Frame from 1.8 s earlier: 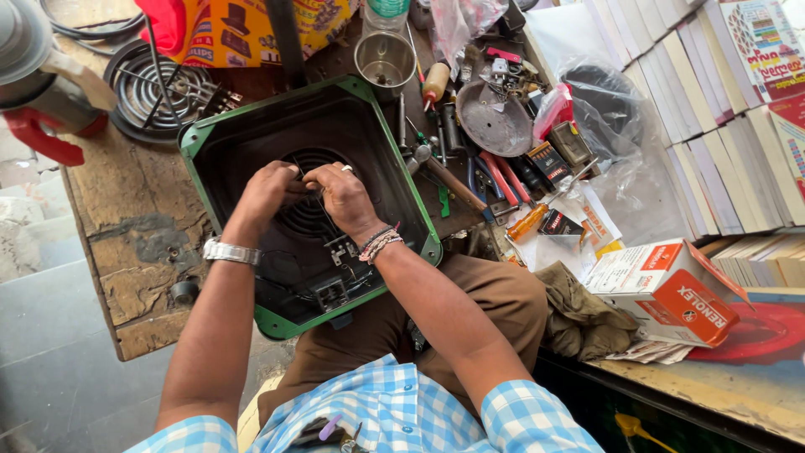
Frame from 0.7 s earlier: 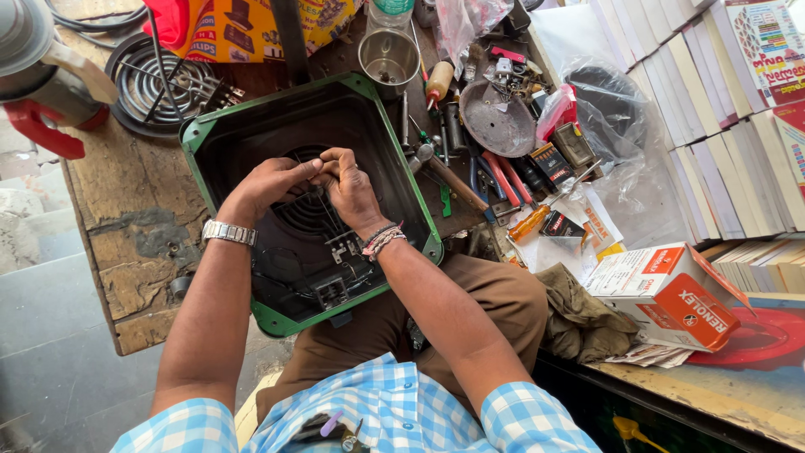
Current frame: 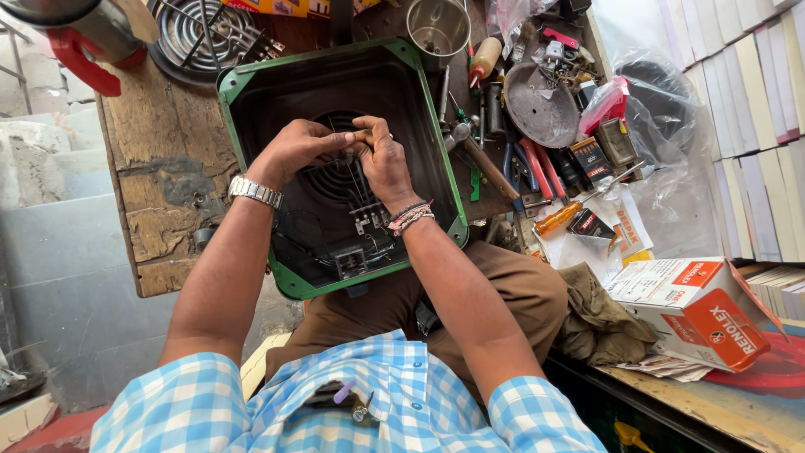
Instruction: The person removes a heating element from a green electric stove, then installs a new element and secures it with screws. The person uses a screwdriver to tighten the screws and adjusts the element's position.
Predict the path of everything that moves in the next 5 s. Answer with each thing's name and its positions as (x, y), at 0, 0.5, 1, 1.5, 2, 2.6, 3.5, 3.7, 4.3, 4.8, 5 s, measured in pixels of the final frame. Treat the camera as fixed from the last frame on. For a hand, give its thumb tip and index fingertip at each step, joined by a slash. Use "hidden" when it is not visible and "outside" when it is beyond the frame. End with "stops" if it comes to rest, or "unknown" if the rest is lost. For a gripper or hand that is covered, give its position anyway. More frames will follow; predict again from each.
right hand: (349, 138)/(354, 116) (361, 159)/(347, 127) (339, 148)/(337, 134) (337, 149)/(346, 142) (375, 152)/(348, 133) (377, 156)/(356, 145) (378, 152)/(355, 144) (375, 158)/(355, 139) (376, 154)/(354, 147) (371, 152)/(349, 134) (378, 150)/(358, 143)

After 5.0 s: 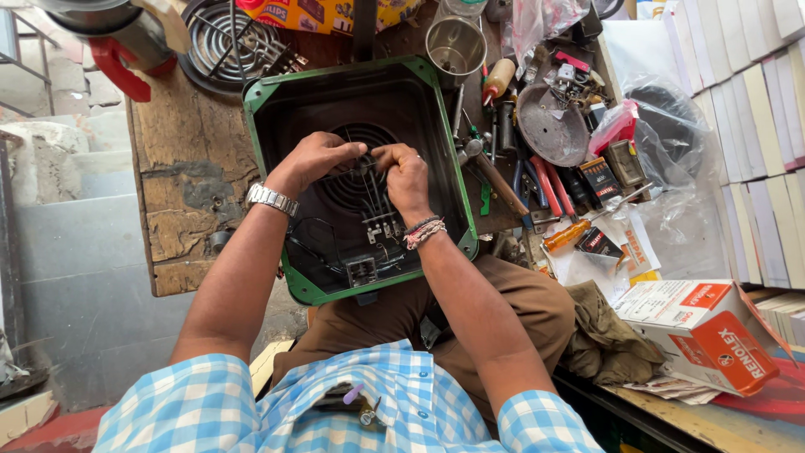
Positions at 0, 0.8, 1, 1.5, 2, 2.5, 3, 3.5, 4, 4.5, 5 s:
right hand: (392, 162)/(372, 155) (386, 165)/(365, 150) (391, 168)/(375, 146) (388, 168)/(369, 162) (387, 164)/(372, 129) (396, 165)/(390, 122) (386, 170)/(379, 123) (388, 168)/(378, 125) (386, 166)/(372, 133) (381, 171)/(371, 127) (387, 160)/(375, 123)

